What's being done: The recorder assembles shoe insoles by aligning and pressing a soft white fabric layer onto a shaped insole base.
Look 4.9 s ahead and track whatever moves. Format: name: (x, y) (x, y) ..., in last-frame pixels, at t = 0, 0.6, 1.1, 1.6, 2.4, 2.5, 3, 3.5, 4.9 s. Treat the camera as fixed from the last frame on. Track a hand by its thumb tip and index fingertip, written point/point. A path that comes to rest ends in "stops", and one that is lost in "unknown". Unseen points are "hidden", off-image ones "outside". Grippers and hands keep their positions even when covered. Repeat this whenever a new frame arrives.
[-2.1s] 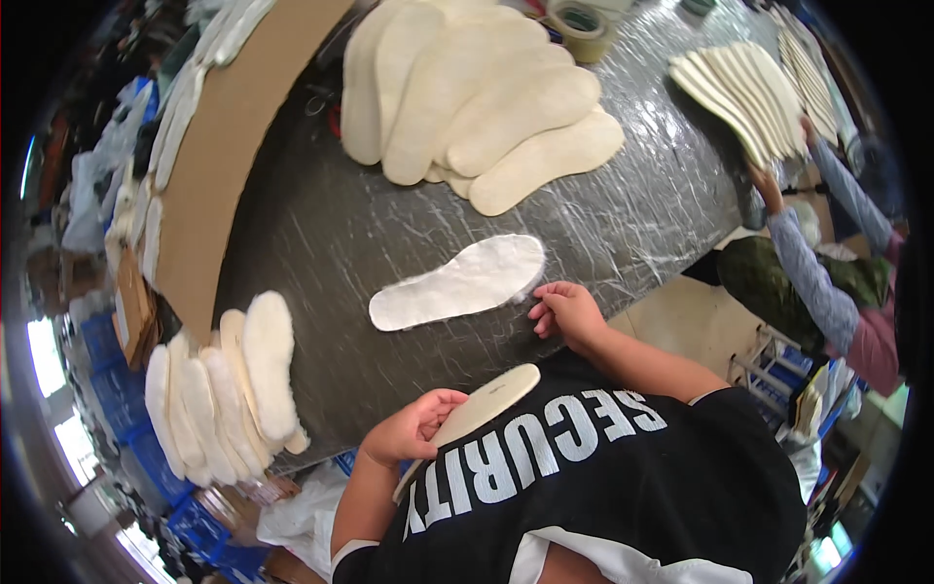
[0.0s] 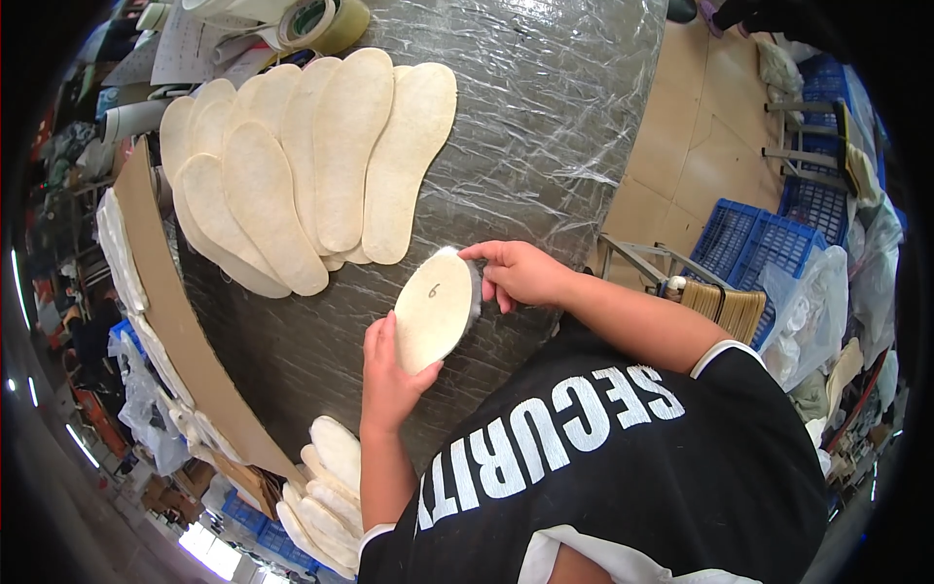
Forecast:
cream insole base marked 6: (432, 318) (435, 316) (434, 346) (429, 343) (430, 348) (429, 349) (433, 341) (435, 336) (444, 348)
white fleece insole layer: (476, 288) (468, 288) (398, 354) (394, 375) (400, 373) (399, 374) (392, 386) (389, 380) (407, 401)
left hand: (433, 367)/(391, 313) (444, 361)/(394, 310) (410, 389)/(385, 370) (394, 381)/(399, 369) (415, 373)/(421, 368) (418, 372)/(424, 367) (398, 379)/(406, 372) (394, 378)/(402, 371) (422, 418)/(431, 413)
right hand: (491, 276)/(460, 260) (476, 294)/(447, 253) (480, 347)/(404, 328) (427, 379)/(418, 376) (425, 372)/(422, 363) (423, 373)/(421, 364) (414, 353)/(413, 348) (417, 340)/(416, 336) (449, 387)/(427, 376)

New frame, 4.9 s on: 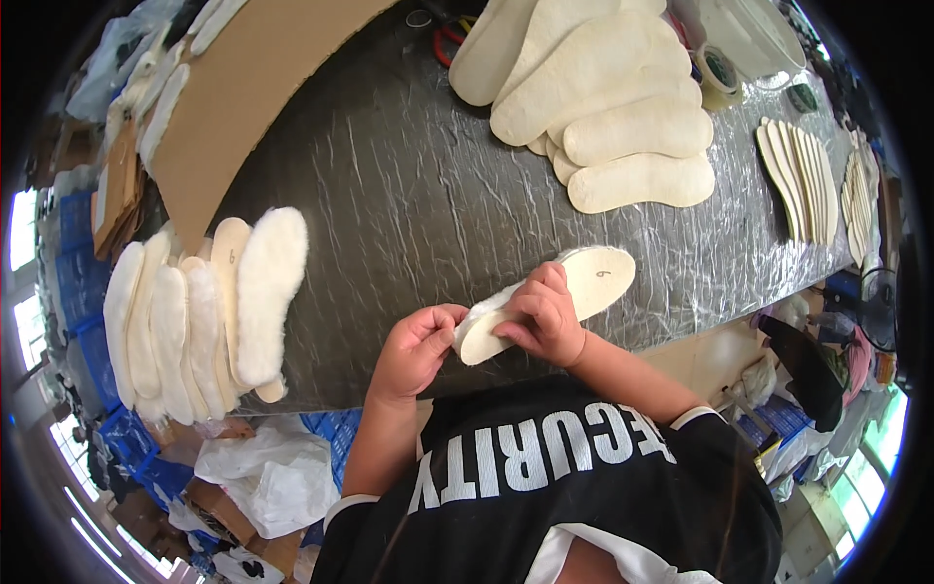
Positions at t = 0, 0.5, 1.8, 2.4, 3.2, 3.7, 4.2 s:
cream insole base marked 6: (552, 301) (547, 304) (542, 295) (516, 305) (514, 305) (528, 339) (531, 344)
white fleece insole layer: (489, 305) (486, 314) (528, 274) (470, 318) (473, 305) (490, 321) (501, 328)
left hand: (449, 329)/(457, 333) (438, 319)/(451, 324) (465, 323)/(461, 325) (443, 332)/(441, 335) (467, 334)/(456, 313) (487, 341)/(486, 332) (490, 354)/(491, 350)
right hand: (494, 328)/(510, 303) (494, 349)/(508, 335) (483, 341)/(490, 330) (486, 342)/(486, 305) (488, 322)/(486, 297) (500, 322)/(501, 320) (504, 316)/(502, 314)

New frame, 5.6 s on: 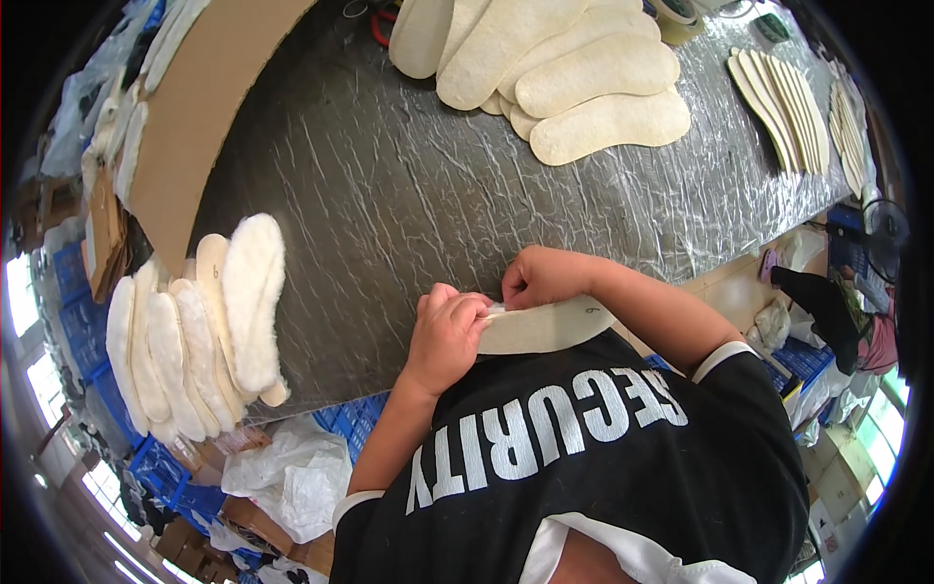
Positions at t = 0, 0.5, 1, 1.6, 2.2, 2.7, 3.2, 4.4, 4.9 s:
cream insole base marked 6: (528, 330) (530, 334) (520, 306) (530, 289) (542, 309) (542, 320) (519, 321) (505, 324) (507, 334)
white fleece insole layer: (498, 308) (501, 312) (562, 342) (553, 316) (542, 328) (538, 335) (533, 338) (513, 348) (516, 355)
left hand: (484, 323)/(479, 317) (485, 324)/(480, 317) (453, 298)/(418, 263) (499, 317)/(498, 310) (504, 330)/(503, 329) (498, 331)/(504, 324) (504, 341)/(505, 334) (490, 340)/(484, 342) (497, 348)/(488, 344)
right hand: (514, 314)/(515, 312) (518, 336)/(520, 320) (508, 288)/(514, 286) (496, 301)/(488, 312) (510, 308)/(485, 314) (498, 304)/(483, 314) (524, 324)/(525, 324) (539, 374)/(507, 332) (534, 347)/(520, 332)

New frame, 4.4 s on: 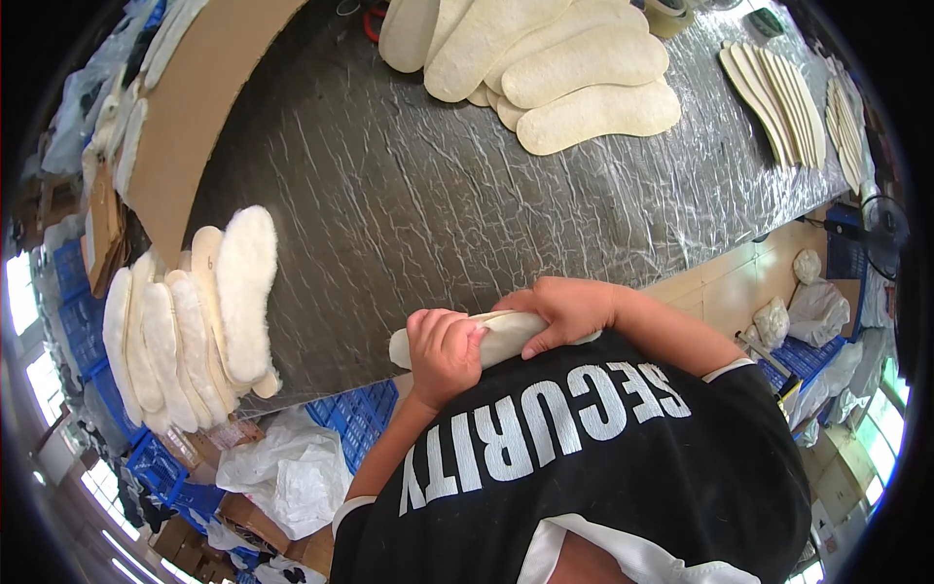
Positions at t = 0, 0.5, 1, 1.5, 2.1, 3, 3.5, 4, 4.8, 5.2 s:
cream insole base marked 6: (493, 314) (495, 324) (485, 332) (496, 338) (477, 346) (476, 340) (476, 336) (472, 329) (465, 319) (471, 306)
white fleece insole layer: (501, 339) (504, 346) (498, 349) (500, 352) (486, 357) (486, 353) (491, 352) (483, 351) (470, 338) (475, 321)
left hand: (478, 331)/(472, 332) (485, 338)/(475, 334) (468, 361)/(465, 347) (478, 348)/(473, 347) (467, 373)/(451, 345) (459, 362)/(457, 356) (463, 356)/(462, 351) (458, 345)/(455, 339) (412, 346)/(412, 341) (406, 342)/(399, 332)
right hand: (527, 364)/(495, 322) (523, 337)/(509, 323) (532, 338)/(515, 331) (531, 344)/(518, 336) (510, 351)/(515, 341) (506, 354)/(515, 336) (504, 344)/(502, 329) (490, 349)/(489, 334) (497, 340)/(492, 294) (520, 309)/(516, 281)

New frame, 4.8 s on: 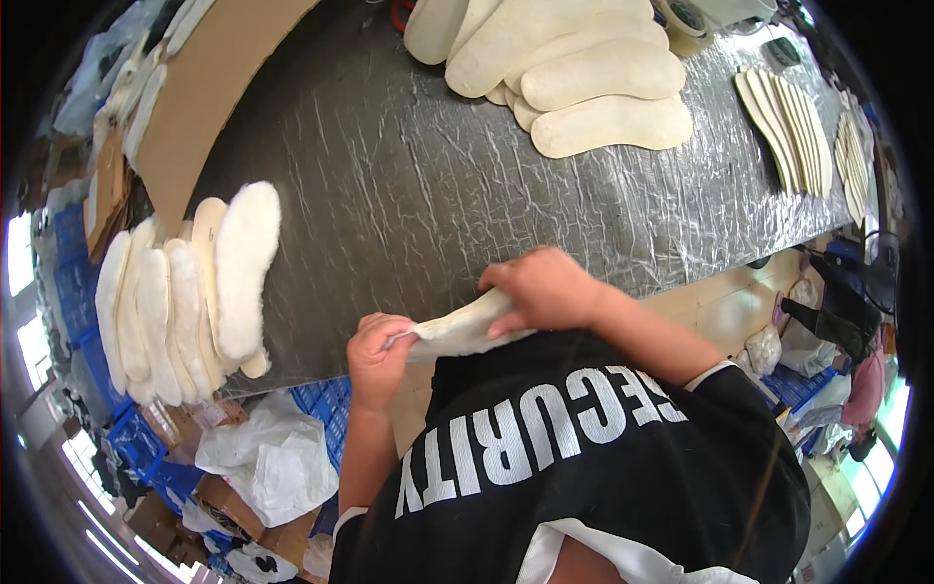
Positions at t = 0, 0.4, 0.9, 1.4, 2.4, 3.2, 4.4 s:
white fleece insole layer: (467, 333) (474, 315) (468, 262) (415, 259) (238, 269) stops
cream insole base marked 6: (611, 124) (611, 124) (611, 124) (611, 124) (734, 183) (500, 230) (492, 322)
white fleece insole layer: (144, 112) (144, 112) (144, 112) (144, 112) (144, 112) (146, 107) (237, 161)
left hand: (407, 335)/(409, 330) (402, 331)/(397, 320) (475, 313)/(457, 246) (423, 303)/(383, 258) (528, 100)/(531, 103) (173, 110)/(168, 113) (268, 211)/(265, 190)
right hand: (495, 336)/(493, 290) (521, 307)/(519, 279) (490, 298)/(482, 219) (555, 213)/(563, 176) (725, 243)/(732, 250) (513, 226)/(523, 221) (539, 308)/(532, 304)

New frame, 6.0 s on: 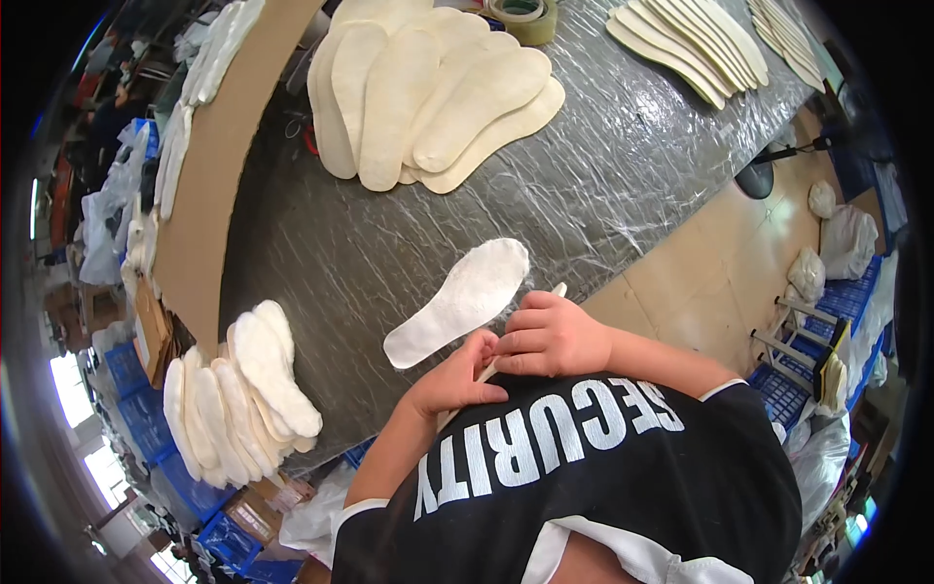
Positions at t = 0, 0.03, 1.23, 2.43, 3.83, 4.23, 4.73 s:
cream insole base marked 6: (493, 361) (494, 360) (465, 298) (469, 300) (446, 315) (450, 314) (454, 311)
white fleece insole layer: (460, 302) (460, 302) (519, 267) (507, 253) (413, 334) (409, 339) (415, 333)
right hand: (526, 366)/(510, 365) (523, 367)/(505, 366) (531, 264)/(514, 256) (527, 272)/(518, 260) (428, 340)/(425, 332) (428, 325)/(432, 317) (431, 316)/(437, 310)

